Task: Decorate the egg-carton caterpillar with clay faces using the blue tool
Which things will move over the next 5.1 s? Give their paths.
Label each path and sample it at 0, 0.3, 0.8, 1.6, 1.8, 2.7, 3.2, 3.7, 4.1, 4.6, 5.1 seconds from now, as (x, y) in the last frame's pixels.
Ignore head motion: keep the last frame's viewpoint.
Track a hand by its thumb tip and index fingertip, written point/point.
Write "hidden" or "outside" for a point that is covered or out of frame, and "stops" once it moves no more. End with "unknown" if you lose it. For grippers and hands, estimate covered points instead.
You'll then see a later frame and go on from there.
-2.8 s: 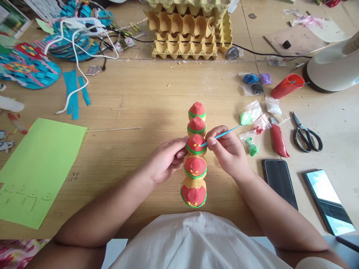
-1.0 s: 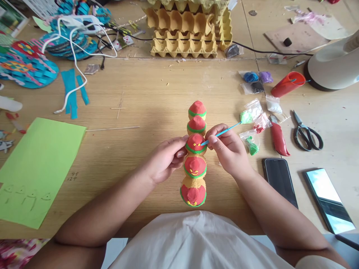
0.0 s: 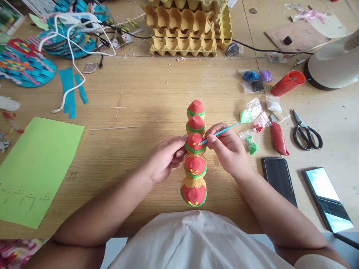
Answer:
thin blue sculpting tool: (219, 133) (220, 133) (219, 134) (218, 133) (219, 132) (213, 129) (249, 123) (247, 158) (208, 186) (207, 188) (234, 171)
left hand: (191, 132)/(182, 147) (192, 132)/(184, 147) (192, 132)/(184, 147) (191, 132)/(182, 146) (191, 131)/(181, 145) (186, 133)/(182, 139) (173, 130)/(174, 136) (158, 137)/(173, 138) (145, 145)/(189, 139) (144, 177)/(195, 147) (170, 155)/(172, 148)
right hand: (210, 131)/(212, 136) (209, 132)/(211, 136) (208, 133)/(211, 135) (208, 133)/(210, 135) (211, 129)/(213, 132) (209, 126)/(210, 129) (248, 111)/(246, 117) (232, 142)/(223, 143) (194, 175)/(189, 169) (193, 175)/(189, 175) (218, 154)/(216, 166)

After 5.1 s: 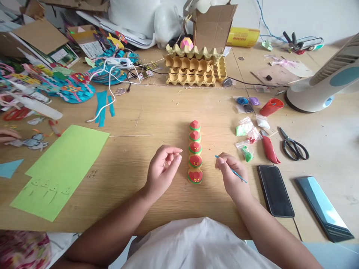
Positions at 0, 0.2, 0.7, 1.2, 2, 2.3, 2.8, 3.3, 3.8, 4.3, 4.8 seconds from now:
thin blue sculpting tool: (232, 170) (220, 179) (217, 186) (216, 183) (222, 186) (216, 188) (215, 184) (218, 187) (218, 184) (222, 178) (225, 179)
small yellow clay strip: hidden (201, 172) hidden hidden (203, 176) hidden hidden hidden (200, 179) (201, 169) (203, 174)
left hand: (181, 154)/(182, 149) (199, 176)/(199, 165) (199, 178)/(202, 173) (197, 175)/(201, 173) (201, 182)/(202, 170) (200, 179)/(203, 174) (196, 176)/(200, 174) (199, 177)/(202, 175) (197, 175)/(202, 173) (195, 170)/(200, 168) (195, 171)/(202, 169)
right hand: (218, 155)/(217, 167) (204, 170)/(203, 174) (198, 178)/(198, 181) (198, 178)/(196, 180) (207, 173)/(201, 182) (201, 181)/(195, 180) (197, 182)/(193, 180) (199, 180)/(196, 183) (197, 181)/(196, 180) (208, 171)/(207, 180) (208, 170)/(204, 177)

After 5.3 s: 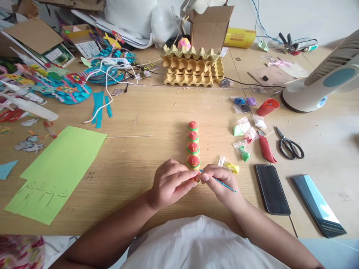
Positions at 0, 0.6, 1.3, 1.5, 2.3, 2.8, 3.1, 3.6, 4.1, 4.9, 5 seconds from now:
left hand: (197, 176)/(200, 170) (195, 175)/(198, 175) (197, 180)/(200, 172) (199, 179)/(201, 174) (196, 175)/(198, 169) (197, 179)/(199, 172) (196, 177)/(199, 176) (194, 177)/(198, 171) (193, 176)/(197, 170) (196, 179)/(197, 178) (195, 178)/(197, 177)
right hand: (201, 173)/(200, 184) (199, 179)/(194, 177) (200, 174)/(203, 188) (198, 177)/(199, 189) (201, 172)/(201, 183) (201, 174)/(200, 188) (203, 174)/(200, 187) (199, 175)/(199, 180) (202, 174)/(201, 176) (201, 182)/(195, 187) (203, 178)/(196, 184)

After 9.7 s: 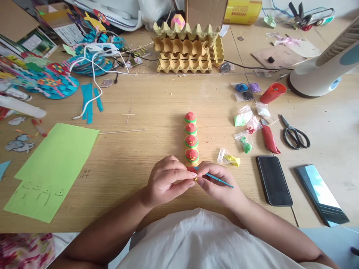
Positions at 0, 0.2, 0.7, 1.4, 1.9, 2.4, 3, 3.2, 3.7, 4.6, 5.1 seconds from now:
thin blue sculpting tool: (214, 178) (215, 177) (214, 177) (213, 177) (214, 176) (214, 177) (213, 177) (216, 171) (225, 162) (223, 163) (222, 164)
small yellow clay strip: (195, 179) (196, 179) (195, 176) (194, 175) (194, 175) (195, 176) (195, 176) (199, 168) (205, 157) stops
left hand: (195, 177)/(198, 174) (195, 177)/(196, 173) (195, 174)/(196, 173) (192, 172)/(195, 172) (192, 173)/(194, 174) (193, 174)/(195, 175) (194, 174)/(196, 175) (188, 163)/(190, 164) (186, 131)/(187, 133) (188, 126)/(187, 130) (187, 126)/(188, 129)
right hand: (197, 176)/(198, 180) (197, 176)/(199, 180) (197, 174)/(197, 177) (195, 175)/(195, 175) (196, 173)/(196, 177) (197, 172)/(197, 178) (197, 173)/(197, 179) (200, 165)/(200, 171) (209, 153)/(209, 159) (207, 156)/(207, 161) (207, 157)/(207, 162)

